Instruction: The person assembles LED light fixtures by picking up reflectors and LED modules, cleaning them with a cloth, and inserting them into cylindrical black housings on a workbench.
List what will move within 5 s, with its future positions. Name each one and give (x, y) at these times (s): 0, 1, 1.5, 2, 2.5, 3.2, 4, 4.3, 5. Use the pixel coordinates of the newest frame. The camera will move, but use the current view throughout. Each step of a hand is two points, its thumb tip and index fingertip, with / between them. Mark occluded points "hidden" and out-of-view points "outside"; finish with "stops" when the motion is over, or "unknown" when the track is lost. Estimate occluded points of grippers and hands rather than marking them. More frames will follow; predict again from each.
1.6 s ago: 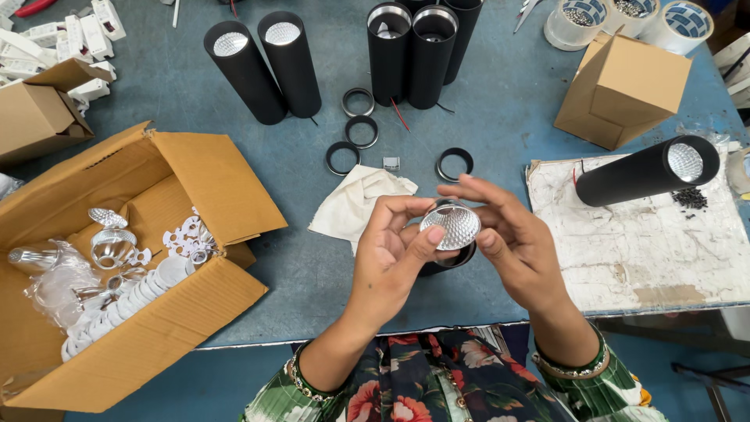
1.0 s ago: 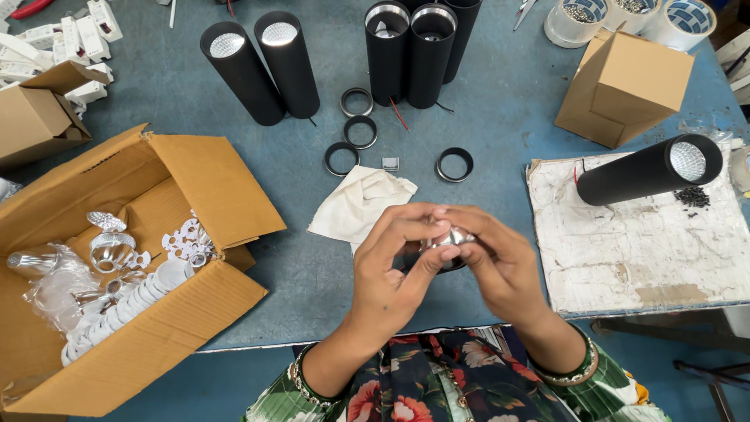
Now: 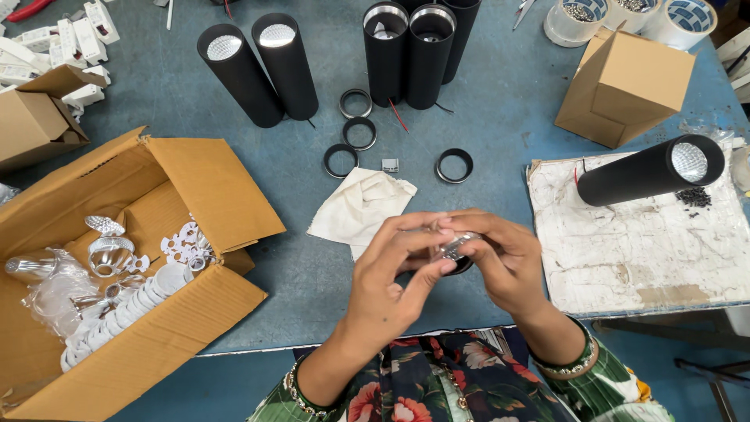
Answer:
silver faceted reflector: (455, 246) (461, 250) (449, 261) (452, 245) (445, 248) (441, 250) stops
left hand: (448, 262)/(444, 234) (463, 290)/(467, 220) (476, 283)/(474, 234) (461, 245)/(453, 193) (441, 280)/(439, 227) (421, 288)/(426, 254) (426, 278)/(436, 255) (414, 286)/(424, 258) (410, 280)/(423, 262)
right hand: (463, 245)/(449, 226) (464, 275)/(483, 227) (476, 276)/(477, 245) (453, 264)/(464, 219) (459, 282)/(474, 234) (444, 283)/(456, 258) (441, 287)/(455, 253) (442, 284)/(462, 260) (449, 285)/(452, 261)

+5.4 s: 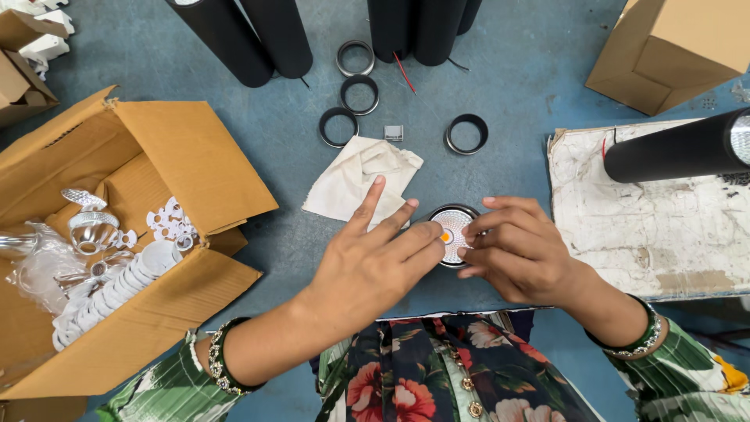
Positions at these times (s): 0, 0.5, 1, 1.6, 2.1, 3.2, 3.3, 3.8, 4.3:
silver faceted reflector: (452, 236) (459, 230) (459, 230) (462, 238) (458, 229) (467, 231) (465, 230) stops
black retaining ring: (466, 135) (466, 135) (466, 135) (469, 142) (476, 211) (459, 238) stops
left hand: (424, 259)/(434, 243) (419, 262)/(412, 218) (422, 271)/(412, 226) (454, 268)/(446, 207) (463, 264)/(441, 205) (466, 267)/(443, 206) (465, 266)/(443, 206) stops
right hand: (460, 269)/(466, 255) (506, 245)/(533, 217) (478, 170)/(497, 115) (461, 159)/(459, 115) (498, 240)/(479, 190) (485, 285)/(449, 217) (493, 272)/(440, 240) (479, 282)/(435, 208) (469, 281)/(440, 206)

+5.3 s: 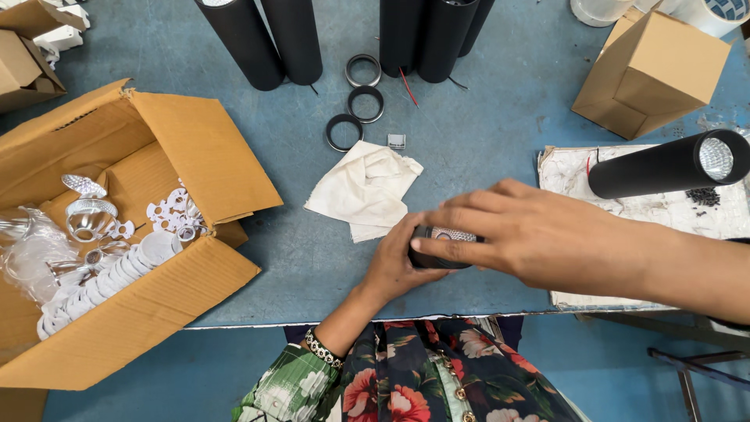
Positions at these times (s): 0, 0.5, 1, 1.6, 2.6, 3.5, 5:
left hand: (451, 270)/(429, 214) (449, 271)/(430, 214) (447, 273)/(432, 217) (446, 272)/(429, 214) (406, 245)/(396, 194) (445, 208)/(423, 206) (432, 214)/(424, 206)
right hand: (480, 268)/(428, 232) (476, 278)/(433, 235) (467, 280)/(434, 226) (451, 276)/(437, 210) (491, 285)/(492, 223) (466, 263)/(467, 251) (465, 262)/(466, 261)

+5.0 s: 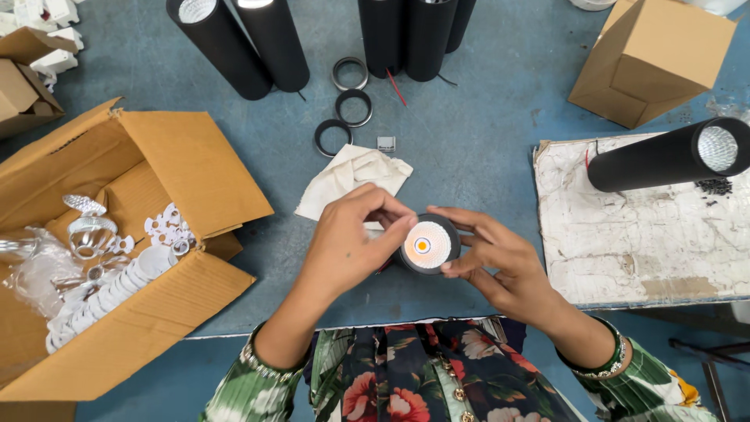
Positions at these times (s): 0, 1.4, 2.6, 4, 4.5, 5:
silver faceted reflector: (427, 245) (421, 245) (413, 249) (409, 260) (405, 263) (409, 271)
black cylindrical housing: (424, 246) (419, 247) (411, 252) (406, 260) (403, 262) (409, 270)
black retaining ring: (429, 244) (423, 244) (415, 249) (411, 260) (407, 263) (412, 271)
left hand: (412, 223)/(406, 215) (420, 219)/(398, 219) (414, 223)/(397, 220) (399, 240)/(395, 231) (404, 238)/(389, 236) (404, 246)/(391, 246)
right hand: (450, 270)/(450, 270) (444, 271)/(431, 262) (434, 273)/(426, 265) (431, 285)/(437, 266) (428, 286)/(426, 273) (438, 282)/(424, 287)

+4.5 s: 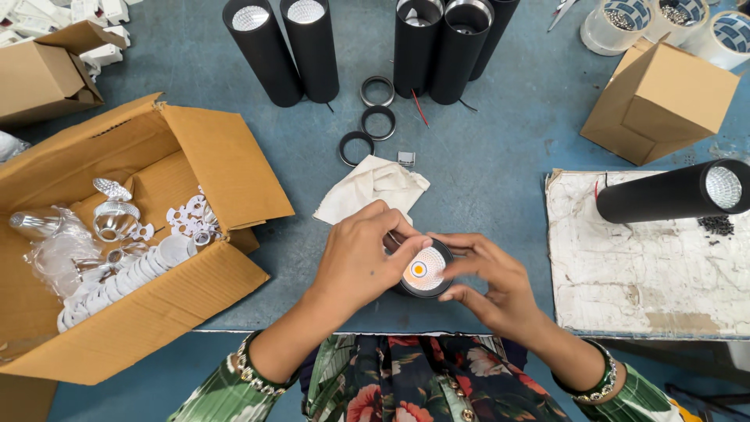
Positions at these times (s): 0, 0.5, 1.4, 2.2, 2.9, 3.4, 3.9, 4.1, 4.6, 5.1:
silver faceted reflector: (423, 268) (425, 274) (417, 269) (419, 274) (275, 34) outside outside outside outside outside
black cylindrical housing: (421, 267) (426, 275) (419, 273) (413, 277) (289, 57) (288, 16) outside outside outside outside
black retaining ring: (425, 268) (427, 274) (419, 270) (420, 272) (275, 30) outside outside outside outside outside
black cylindrical housing: (265, 54) (265, 54) (265, 54) (265, 54) (265, 54) outside outside outside outside outside
left hand: (426, 243)/(410, 241) (425, 251)/(411, 250) (415, 249)/(404, 248) (436, 319)/(396, 235) (327, 79)/(268, 56) (325, 37)/(263, 26) (295, 4)/outside outside outside outside
right hand: (443, 293)/(443, 280) (452, 290)/(441, 294) (449, 289)/(437, 289) (467, 292)/(484, 252) (501, 254)/(505, 237) (490, 261)/(492, 252) (485, 275)/(489, 266) (486, 274)/(489, 267) (482, 263)/(490, 258) (486, 267)/(492, 264)

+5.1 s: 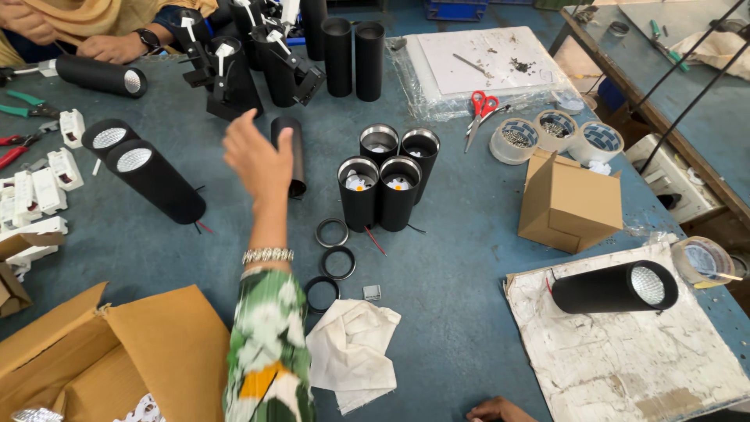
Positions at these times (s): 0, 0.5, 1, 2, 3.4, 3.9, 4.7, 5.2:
black cylindrical housing: (291, 156) (278, 158) (245, 186) (260, 290) stops
black cylindrical housing: (397, 195) (397, 195) (397, 195) (403, 251) outside outside outside outside
white cloth: (352, 351) (352, 351) (352, 351) (352, 351) outside outside (420, 404) (387, 409)
left hand: (288, 130)/(248, 112) (300, 174)/(260, 162) (284, 197)/(237, 184) (404, 269)/(406, 274) outside outside outside outside
right hand: (469, 403)/(474, 398) (460, 403)/(463, 401) (458, 409)/(460, 407) (470, 416)/(472, 406) outside outside outside outside

